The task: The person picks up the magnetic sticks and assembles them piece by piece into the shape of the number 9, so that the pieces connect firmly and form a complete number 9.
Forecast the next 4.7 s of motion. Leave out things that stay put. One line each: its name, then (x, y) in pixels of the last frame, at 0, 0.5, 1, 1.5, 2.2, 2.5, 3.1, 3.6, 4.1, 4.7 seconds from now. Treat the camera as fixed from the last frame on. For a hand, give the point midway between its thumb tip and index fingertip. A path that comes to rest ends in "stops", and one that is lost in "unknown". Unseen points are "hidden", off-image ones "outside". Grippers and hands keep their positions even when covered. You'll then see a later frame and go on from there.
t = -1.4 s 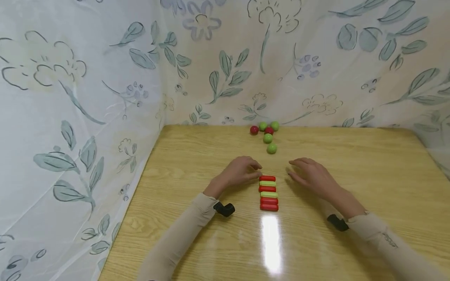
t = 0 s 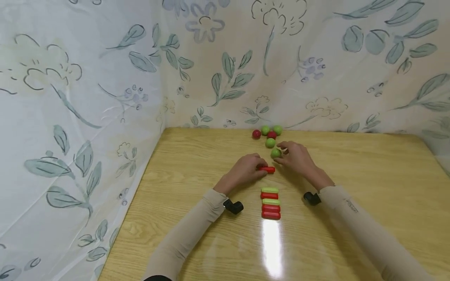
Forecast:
red magnetic stick: (268, 169) (267, 162) (271, 162) (271, 161) (275, 162) stops
green magnetic ball: (276, 153) (281, 158) (283, 162) (283, 162) (288, 164) (289, 165) (289, 164) (289, 162) (289, 160) (288, 158)
green magnetic ball: (270, 143) (270, 143) (270, 143) (270, 143) (270, 143) (271, 144) (271, 144) (263, 142) (256, 147) (257, 152)
left hand: (269, 171) (269, 164) (272, 163) (272, 163) (272, 148) (273, 145) (273, 144) (266, 144) (259, 148) (260, 153)
right hand: (278, 153) (282, 158) (284, 163) (283, 162) (289, 163) (289, 165) (289, 164) (289, 162) (289, 160) (289, 159)

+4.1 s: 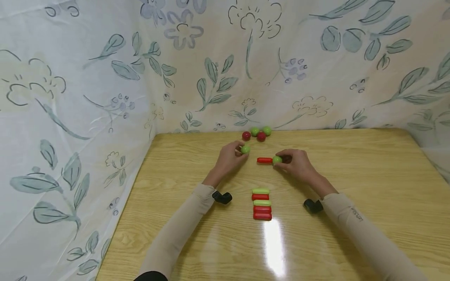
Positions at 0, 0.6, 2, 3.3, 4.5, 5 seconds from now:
green magnetic ball: (245, 149) (246, 154) (250, 160) stops
light green magnetic stick: (260, 191) (260, 191) (260, 191) (260, 191) (258, 187) (253, 180)
left hand: (248, 150) (249, 155) (252, 160) (256, 183) (260, 190) (255, 185)

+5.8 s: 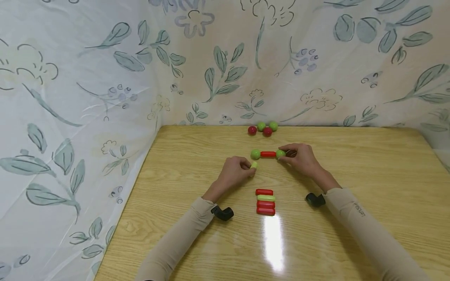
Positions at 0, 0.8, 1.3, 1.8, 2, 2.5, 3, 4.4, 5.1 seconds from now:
green magnetic ball: (274, 126) (274, 126) (274, 126) (274, 126) (274, 126) (274, 126) (274, 126) (286, 127) (291, 145)
left hand: (255, 171) (255, 165) (256, 164) (257, 164) (256, 164) (256, 164) (255, 164) (256, 163) (257, 160)
right hand: (281, 154) (281, 153) (281, 151) (281, 152) (281, 152) (288, 135) (279, 124) (288, 127) (294, 147)

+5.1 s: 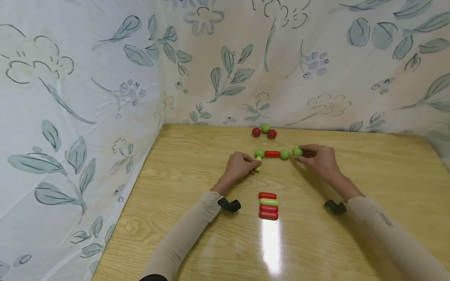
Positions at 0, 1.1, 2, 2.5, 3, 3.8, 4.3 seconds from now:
green magnetic ball: (297, 151) (268, 173) (260, 170) (261, 169) (260, 167) (259, 166) (257, 167)
right hand: (300, 153) (271, 175) (264, 172) (265, 171) (266, 170) (270, 191) (270, 192)

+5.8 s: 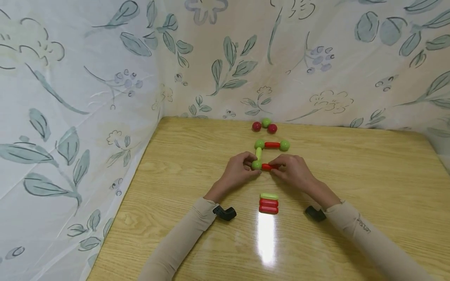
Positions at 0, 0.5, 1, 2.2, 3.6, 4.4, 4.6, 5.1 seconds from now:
light green magnetic stick: (269, 197) (269, 197) (269, 197) (269, 197) (267, 196) (278, 180) (282, 173) (284, 168)
right hand: (272, 169) (272, 169) (279, 167) (305, 166) (268, 200) (280, 183) (284, 176) (286, 167)

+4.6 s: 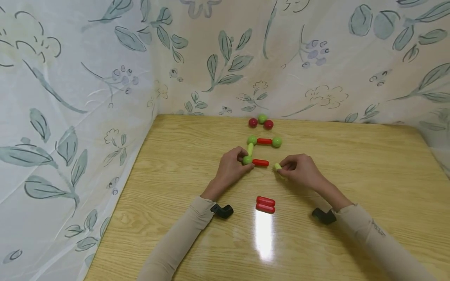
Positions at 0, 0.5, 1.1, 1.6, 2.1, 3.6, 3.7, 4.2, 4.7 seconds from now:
light green magnetic stick: (278, 169) (280, 164) (277, 155) stops
dark red magnetic ball: (268, 124) (268, 124) (268, 124) (268, 124) (268, 124) (267, 125) (268, 125) (271, 123) (289, 136)
right hand: (281, 171) (282, 163) (281, 154) (280, 152) (280, 150) (272, 123) (271, 124) (273, 123) (291, 136)

